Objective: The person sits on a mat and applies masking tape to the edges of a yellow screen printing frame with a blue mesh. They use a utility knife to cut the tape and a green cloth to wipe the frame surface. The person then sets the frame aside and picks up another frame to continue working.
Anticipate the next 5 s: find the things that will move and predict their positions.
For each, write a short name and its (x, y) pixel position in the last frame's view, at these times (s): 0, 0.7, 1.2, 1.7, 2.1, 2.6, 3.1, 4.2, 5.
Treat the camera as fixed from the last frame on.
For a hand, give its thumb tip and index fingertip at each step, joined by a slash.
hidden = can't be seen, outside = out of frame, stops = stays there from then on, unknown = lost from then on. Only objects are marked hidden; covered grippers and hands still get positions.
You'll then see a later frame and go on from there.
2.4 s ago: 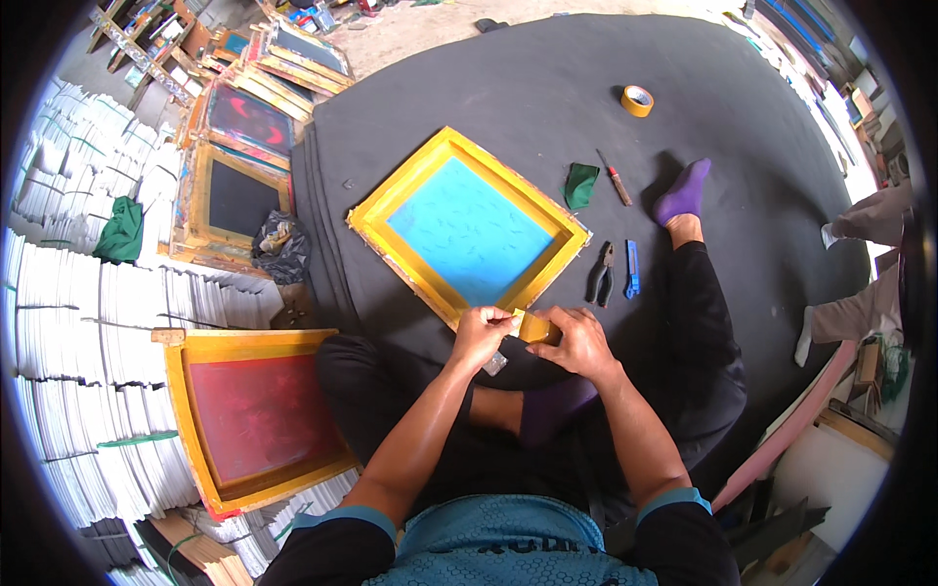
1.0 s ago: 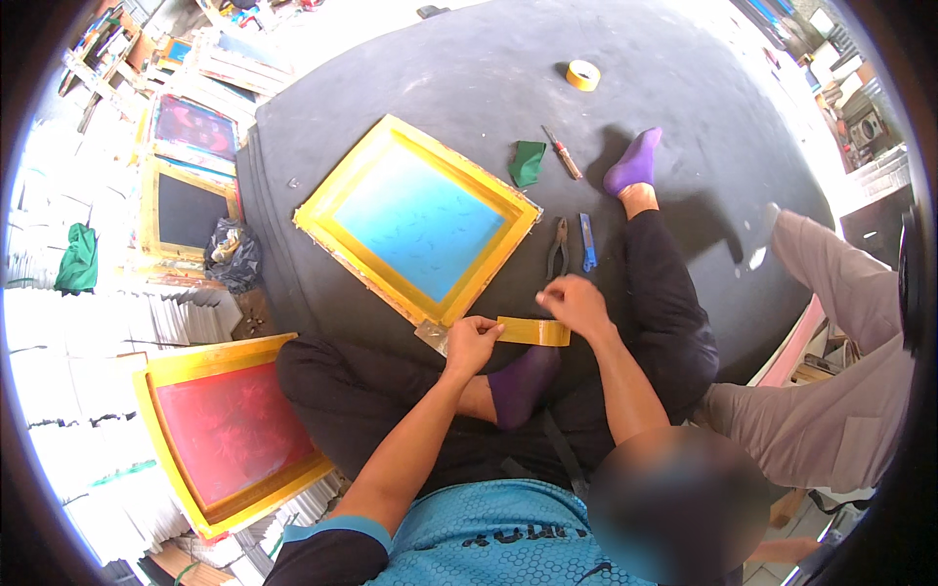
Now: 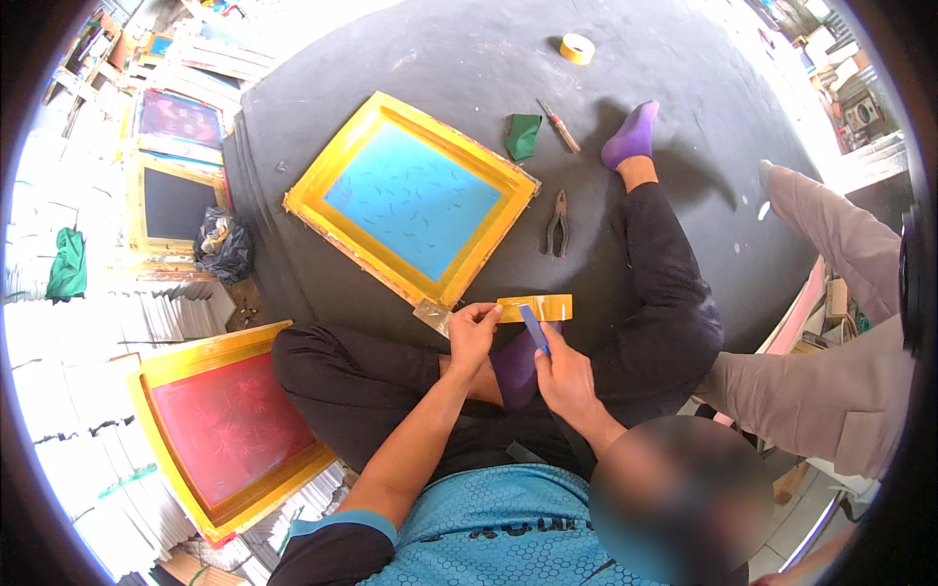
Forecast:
blue utility knife: (535, 331) (522, 326) (520, 324) (515, 335) (499, 265) (398, 230) (342, 199) (327, 190) (389, 180)
small piece of yellow tape: hidden hidden hidden (477, 297) (439, 280) (368, 241) (325, 219) (313, 213) (315, 211)
left hand: (499, 306)/(498, 307) (498, 306)/(499, 306) (499, 308)/(498, 307) (473, 297)/(471, 292) (435, 288)/(434, 283) (364, 254)/(367, 246) (308, 213)/(317, 221) (313, 212)/(311, 213) (307, 214)/(305, 210)
right hand: (541, 351)/(546, 324) (526, 344)/(533, 316) (525, 343)/(530, 316) (525, 347)/(527, 323) (475, 287)/(484, 281) (376, 244)/(382, 251) (335, 216)/(344, 219) (324, 203)/(339, 205) (335, 219)/(336, 209)

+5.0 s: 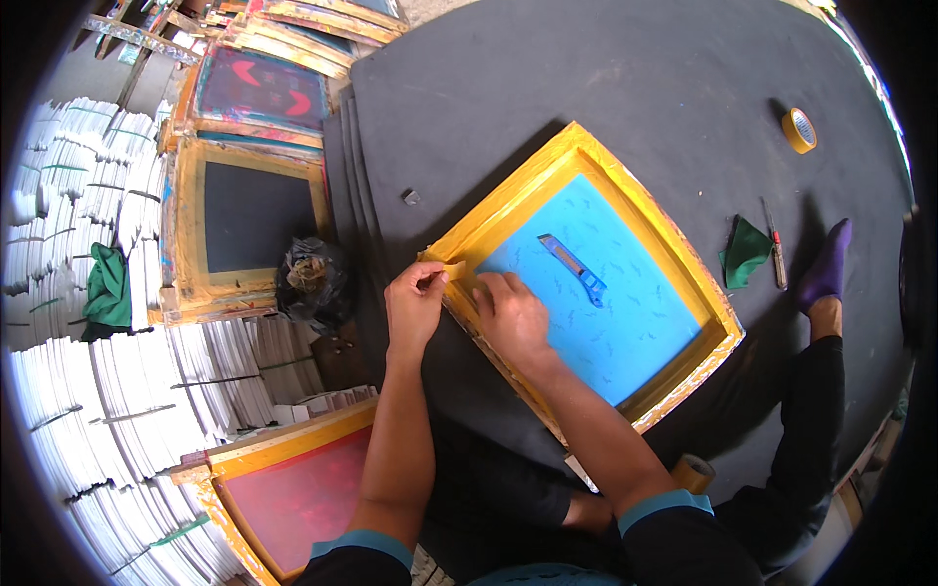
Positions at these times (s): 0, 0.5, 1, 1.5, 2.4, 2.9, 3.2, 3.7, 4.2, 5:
left hand: (443, 274)/(440, 265) (444, 271)/(440, 262) (439, 267)/(438, 260) (436, 267)/(433, 265) (438, 266)/(434, 263) (444, 265)/(444, 256) (446, 268)/(440, 254) (443, 266)/(433, 250) (441, 265)/(432, 253) (433, 261)/(421, 248)
right hand: (483, 294)/(486, 279) (467, 290)/(467, 275) (455, 292)/(461, 279) (453, 294)/(458, 278) (451, 297)/(454, 275) (456, 290)/(464, 268) (464, 289)/(472, 276) (456, 295)/(462, 277) (452, 298)/(456, 274) (452, 290)/(453, 271)

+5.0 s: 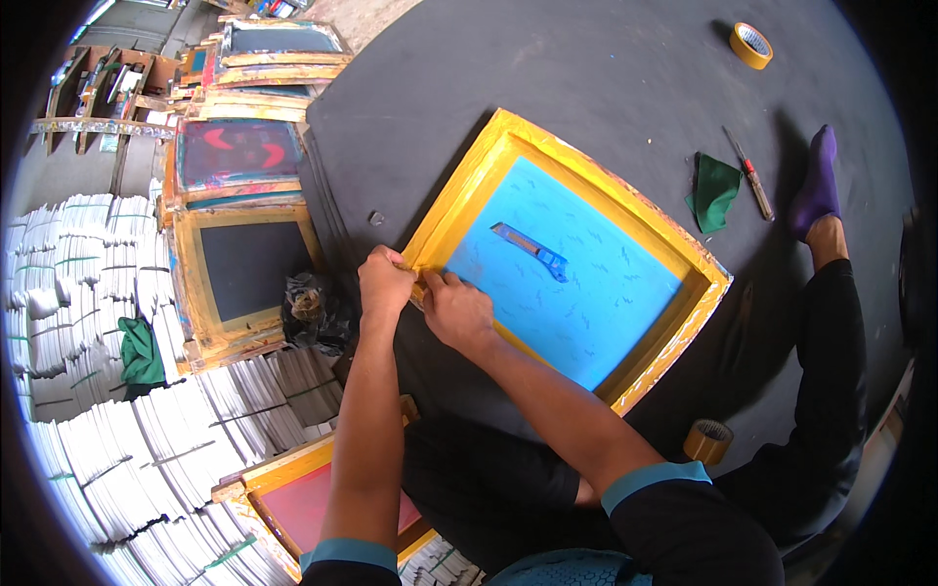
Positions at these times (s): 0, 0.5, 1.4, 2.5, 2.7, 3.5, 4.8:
left hand: (410, 272)/(397, 262) (407, 270)/(400, 258) (410, 271)/(394, 259) (421, 265)/(406, 250) (415, 260)/(407, 253) (431, 254)/(416, 246) (416, 261)/(412, 256)
right hand: (430, 294)/(430, 277) (424, 297)/(428, 283) (427, 298)/(430, 282) (424, 293)/(436, 270) (426, 291)/(438, 265) (429, 288)/(443, 264) (422, 255)/(435, 271)

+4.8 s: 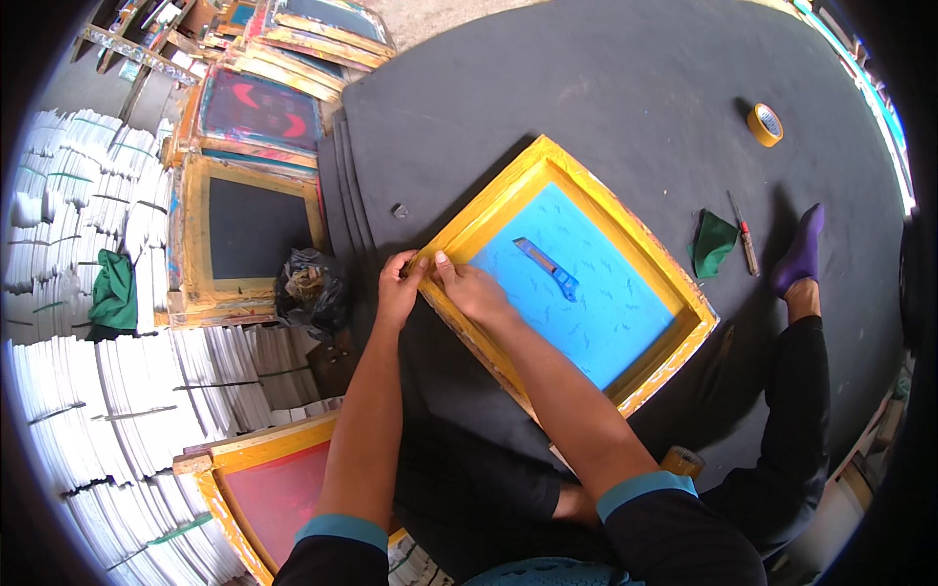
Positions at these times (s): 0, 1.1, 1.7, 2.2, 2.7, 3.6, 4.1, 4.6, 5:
yellow screen printing frame with blue mesh: (570, 283) (570, 283) (570, 283) (563, 285) (569, 284) (548, 296) (519, 326) (551, 283) (610, 254)
blue utility knife: (547, 268) (547, 268) (545, 264) (581, 280) (739, 298) (740, 331) stops
left hand: (426, 260)/(422, 254) (425, 256)/(425, 253) (410, 260)/(399, 250) (515, 348)/(482, 334) (531, 350)/(477, 328) (501, 352)/(431, 299) (469, 359)/(458, 333) (481, 462)/(476, 432) (535, 445)/(522, 417)
right hand: (440, 253)/(443, 273) (451, 244)/(446, 273) (497, 275)/(519, 266) (581, 294)/(597, 282) (713, 300)/(727, 296) (580, 427)/(600, 389) (545, 445)/(560, 410) (608, 348)/(618, 332) (630, 336)/(638, 326)

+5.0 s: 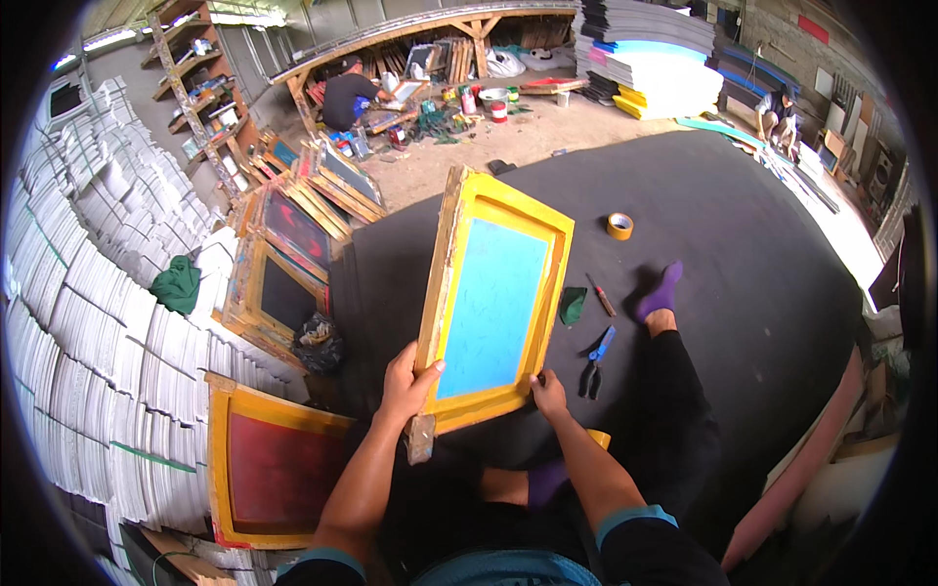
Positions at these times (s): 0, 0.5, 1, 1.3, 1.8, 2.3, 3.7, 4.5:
yellow screen printing frame with blue mesh: (494, 306) (485, 305) (471, 327) (490, 320) (471, 327) (479, 333) (309, 402) (288, 458)
left hand: (444, 364)/(437, 351) (442, 337)/(435, 326) (374, 360)/(421, 343) (477, 386)/(451, 362) (444, 346)/(425, 308) (444, 371)/(424, 324) (257, 497)/(219, 485) (266, 545)/(234, 541)
right hand: (530, 375)/(539, 374) (514, 389)/(528, 387) (496, 406)/(500, 408) (498, 406)/(500, 409) (476, 383)/(491, 376) (516, 288)/(515, 256) (340, 314)/(366, 291) (286, 374)/(302, 354)

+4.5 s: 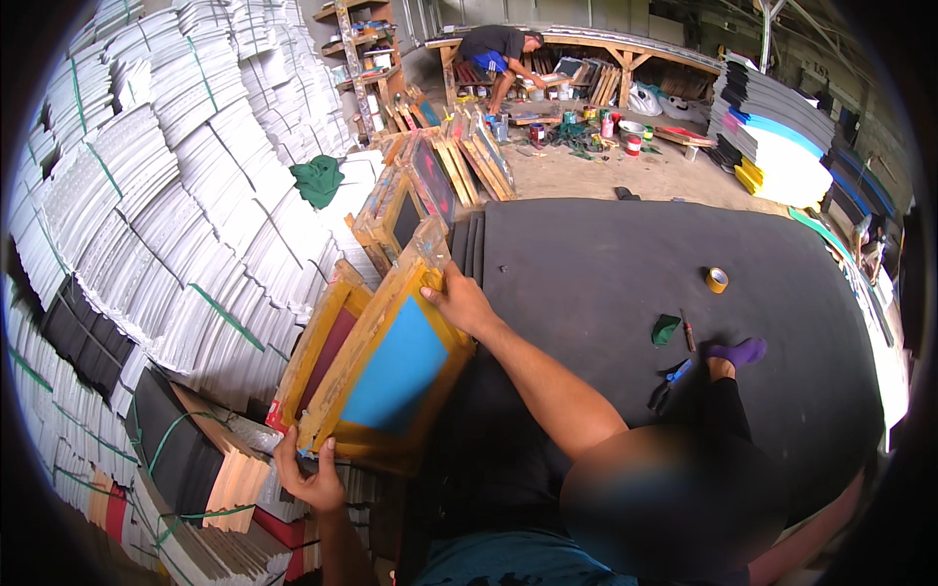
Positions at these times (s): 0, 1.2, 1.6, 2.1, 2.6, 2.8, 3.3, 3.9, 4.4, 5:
yellow screen printing frame with blue mesh: (394, 363) (393, 374) (394, 368) (384, 382) (386, 386) (385, 385) (378, 376) (369, 378) stops
yellow tape roll: (648, 440) (648, 440) (648, 440) (648, 440) (648, 440) (648, 440) (648, 440) (653, 426) (657, 415) (656, 335)
left hand: (326, 441)/(294, 426) (333, 438)/(309, 429) (333, 427)/(308, 415) (324, 442)/(297, 431) (321, 449)/(298, 437) (317, 440)/(298, 430) (372, 402)/(356, 392) (589, 376)/(587, 381) (619, 422)/(614, 422) (621, 355)/(617, 351)
right hand: (425, 288)/(444, 277) (399, 303)/(413, 295) (400, 299)/(413, 291) (386, 309)/(400, 299) (384, 317)/(394, 302) (385, 319)/(391, 296) (400, 321)/(411, 292) (601, 376)/(607, 364) (651, 451)/(655, 431) (641, 372)/(646, 359)

